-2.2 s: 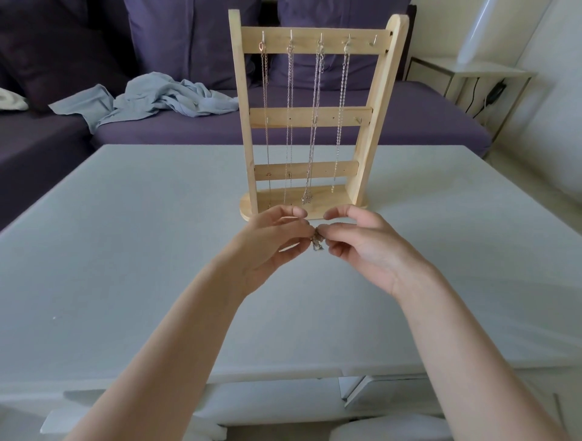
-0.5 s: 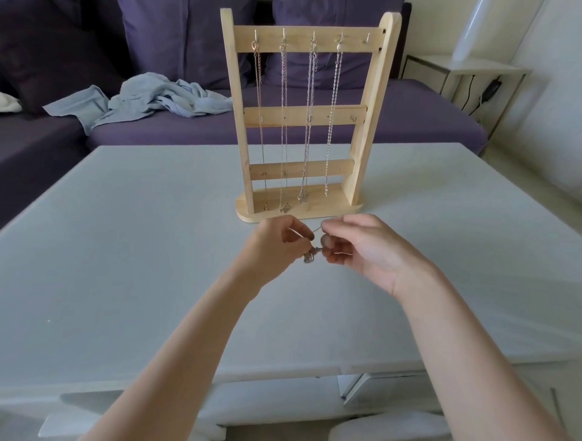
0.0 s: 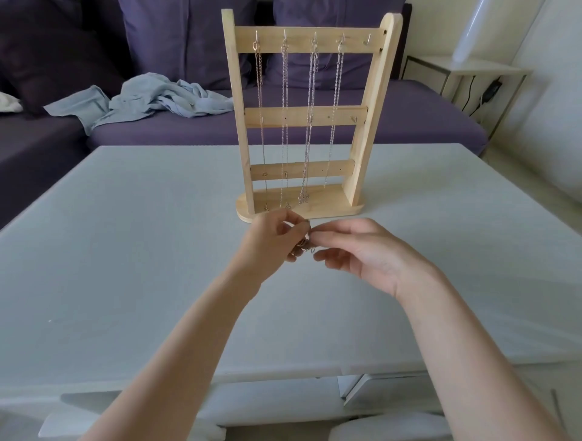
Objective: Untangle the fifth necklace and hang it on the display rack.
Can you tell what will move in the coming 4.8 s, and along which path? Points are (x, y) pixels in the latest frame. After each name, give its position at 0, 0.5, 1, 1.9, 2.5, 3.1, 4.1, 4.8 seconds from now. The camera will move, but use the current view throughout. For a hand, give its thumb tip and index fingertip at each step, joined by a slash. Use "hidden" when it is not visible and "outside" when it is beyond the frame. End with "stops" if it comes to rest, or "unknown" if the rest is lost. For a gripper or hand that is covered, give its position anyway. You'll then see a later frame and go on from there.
tangled silver necklace: (306, 243) (308, 242) (315, 238) (306, 257) (313, 239) (318, 238) (308, 232) (315, 235)
left hand: (305, 223)/(307, 230) (308, 222)/(308, 230) (307, 224)/(305, 236) (313, 226)/(305, 229) (307, 237)/(305, 245) (309, 232)/(304, 232) (303, 210)/(300, 211) (308, 224)/(310, 222)
right hand: (306, 241)/(304, 237) (309, 243)/(316, 226) (320, 240)/(322, 227) (304, 256)/(298, 250) (323, 232)/(336, 243) (329, 224)/(333, 221) (311, 238)/(313, 228) (319, 229)/(317, 226)

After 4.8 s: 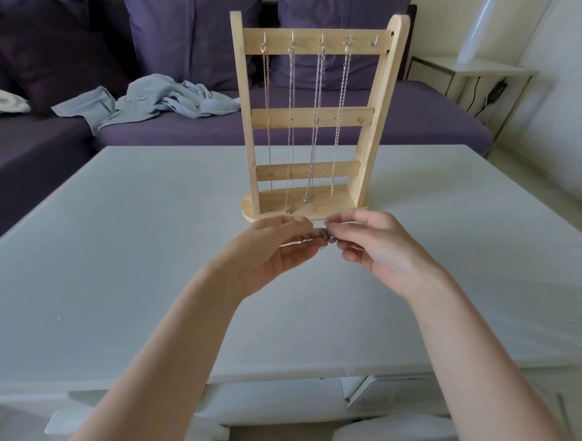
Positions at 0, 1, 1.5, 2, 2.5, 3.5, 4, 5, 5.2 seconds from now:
tangled silver necklace: (321, 235) (309, 243) (326, 247) (309, 236) (324, 246) (317, 253) (314, 247) (318, 250) (321, 255)
left hand: (314, 225)/(316, 222) (314, 222)/(297, 215) (316, 231)/(311, 223) (306, 225)/(311, 229) (323, 244)/(328, 251) (319, 243)/(324, 230) (311, 232)/(308, 226) (320, 243)/(318, 233) (321, 249)/(324, 240)
right hand: (325, 230)/(323, 226) (313, 235)/(310, 234) (315, 233)/(319, 244) (309, 240)/(312, 239) (324, 234)/(326, 231) (321, 232)/(323, 215) (314, 247)/(315, 223) (323, 238)/(325, 222) (320, 231)/(327, 219)

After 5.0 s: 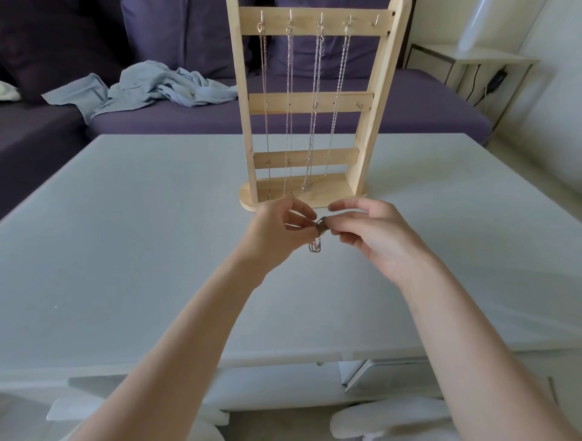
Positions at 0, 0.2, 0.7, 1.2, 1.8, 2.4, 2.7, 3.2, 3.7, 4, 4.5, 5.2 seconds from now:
tangled silver necklace: (317, 236) (320, 241) (309, 235) (313, 228) (310, 225) (310, 234) (315, 237) (311, 232) (315, 233) (314, 231) (310, 241) (318, 250)
left hand: (319, 230)/(317, 220) (320, 236)/(323, 227) (306, 219)/(312, 218) (300, 205)/(305, 209) (314, 209)/(316, 214) (313, 217)/(312, 224) (310, 215)/(315, 219) (309, 205)/(311, 212) (309, 209)/(313, 217) (313, 208)/(317, 211) (307, 211)/(309, 212) (317, 231)/(320, 228)
right hand: (322, 224)/(324, 209) (319, 218)/(326, 205) (316, 221)/(314, 216) (324, 227)/(316, 220) (327, 201)/(329, 188) (331, 211)/(333, 198) (330, 207)/(332, 191) (314, 219)/(305, 224) (321, 216)/(319, 220) (321, 210)/(316, 220) (314, 218)/(311, 220) (317, 219)/(319, 223)

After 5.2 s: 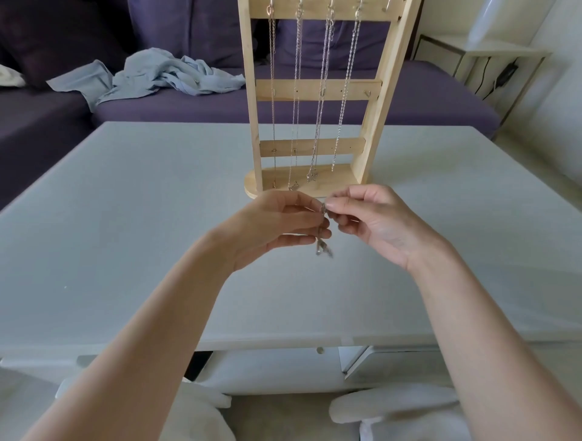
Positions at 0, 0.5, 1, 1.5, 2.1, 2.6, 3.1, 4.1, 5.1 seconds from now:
tangled silver necklace: (323, 236) (302, 238) (323, 215) (318, 199) (317, 215) (324, 215) (328, 211) stops
left hand: (322, 217)/(326, 215) (321, 218)/(321, 219) (316, 221)/(318, 217) (308, 200)/(310, 198) (307, 198)/(309, 199) (322, 203)/(318, 204) (328, 201)/(327, 200) (319, 205)/(318, 206) (327, 204)/(319, 196)
right hand: (323, 206)/(324, 209) (319, 213)/(316, 215) (334, 196)/(337, 198) (335, 182)/(339, 179) (314, 210)/(317, 212) (326, 209)/(321, 216) (328, 205)/(324, 215) (327, 209)/(326, 212) (324, 199)/(324, 207)

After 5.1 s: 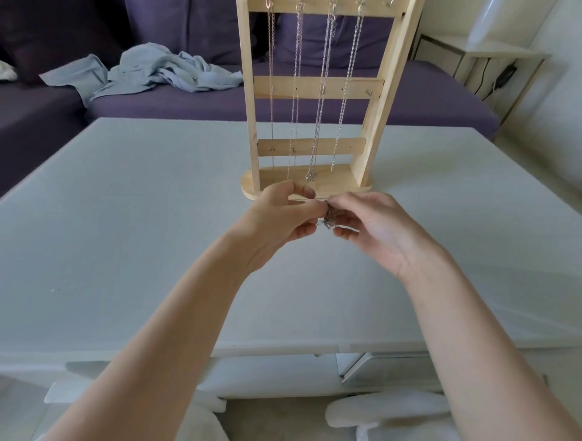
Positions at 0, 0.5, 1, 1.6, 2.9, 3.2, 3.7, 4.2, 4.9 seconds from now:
tangled silver necklace: (328, 216) (318, 231) (327, 225) (326, 229) (317, 208) (321, 208) (309, 212) (316, 211) (331, 204)
left hand: (326, 207)/(318, 199) (313, 217)/(320, 216) (324, 204)/(328, 210) (325, 229)/(323, 218) (305, 190)/(311, 186) (310, 197)/(314, 193) (311, 196)/(313, 203) (314, 192)/(315, 195) (328, 207)/(333, 208)
right hand: (323, 202)/(323, 210) (317, 227)/(319, 233) (326, 215)/(331, 227) (317, 215)/(322, 230) (319, 206)/(316, 208) (331, 197)/(327, 201) (318, 217)/(321, 226) (316, 201)/(310, 207) (332, 191)/(337, 186)

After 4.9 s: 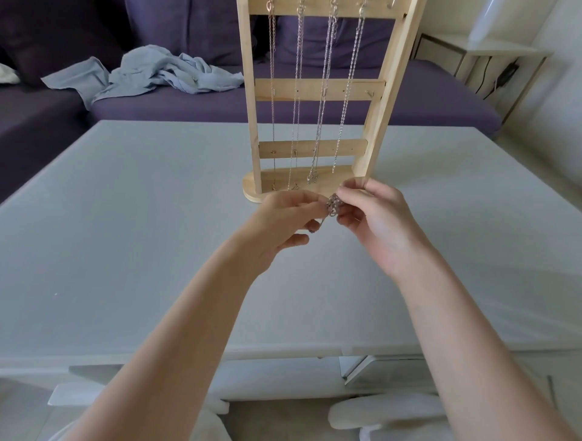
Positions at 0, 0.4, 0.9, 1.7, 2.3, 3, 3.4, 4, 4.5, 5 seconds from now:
tangled silver necklace: (333, 206) (315, 205) (329, 220) (330, 232) (322, 219) (322, 220) (327, 246) (320, 229) (321, 230) (320, 222)
left hand: (330, 209)/(335, 210) (313, 191)/(315, 198) (323, 217)/(333, 217) (333, 226)/(339, 225) (315, 208)/(319, 210) (321, 210)/(318, 198) (327, 237)/(327, 227) (320, 213)/(313, 197) (315, 218)/(311, 208) (308, 205)/(317, 201)
right hand: (334, 193)/(339, 188) (319, 204)/(315, 195) (331, 209)/(331, 203) (332, 211)/(340, 200) (332, 213)/(323, 214) (324, 214)/(321, 221) (331, 234)/(333, 238) (320, 217)/(319, 220) (322, 226)/(326, 230) (327, 219)/(329, 212)

